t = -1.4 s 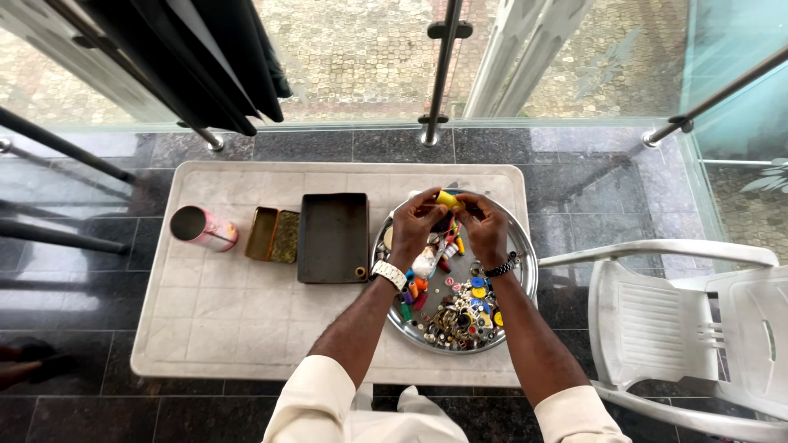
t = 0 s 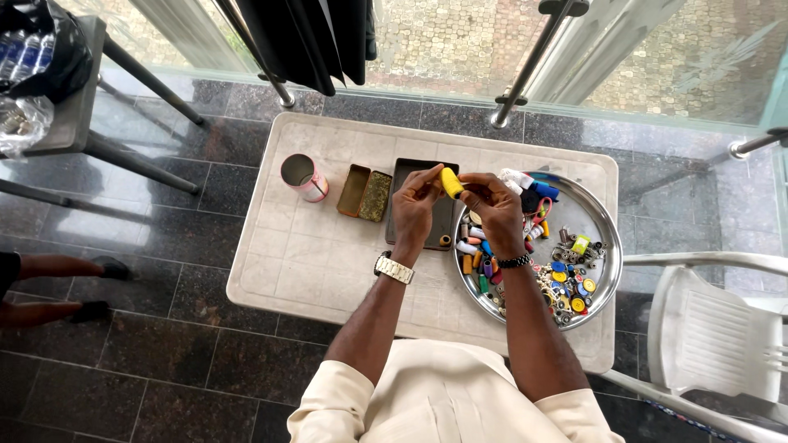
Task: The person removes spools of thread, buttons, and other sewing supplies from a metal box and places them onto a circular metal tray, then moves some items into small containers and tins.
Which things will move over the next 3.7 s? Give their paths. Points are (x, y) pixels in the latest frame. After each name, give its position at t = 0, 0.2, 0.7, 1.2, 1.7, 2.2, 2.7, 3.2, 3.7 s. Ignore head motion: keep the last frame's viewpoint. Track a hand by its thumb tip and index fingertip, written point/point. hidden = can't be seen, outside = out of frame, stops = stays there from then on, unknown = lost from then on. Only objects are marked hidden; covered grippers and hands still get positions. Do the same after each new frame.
yellow thread spool: (451, 183) (453, 179) (456, 184) (454, 165) (450, 137) (463, 194) (469, 236) (459, 241) (453, 233)
left hand: (439, 180)/(442, 165) (443, 188)/(441, 163) (459, 197)/(443, 165) (456, 175)/(449, 150) (438, 144)/(440, 122) (457, 204)/(452, 184) (465, 249)/(459, 225) (455, 249)/(447, 224) (450, 242)/(433, 215)
right hand: (465, 192)/(464, 175) (466, 192)/(462, 176) (478, 190)/(468, 175) (472, 178)/(467, 153) (462, 144)/(455, 126) (477, 204)/(471, 183) (479, 246)/(478, 227) (476, 250)/(476, 227) (468, 245)/(469, 225)

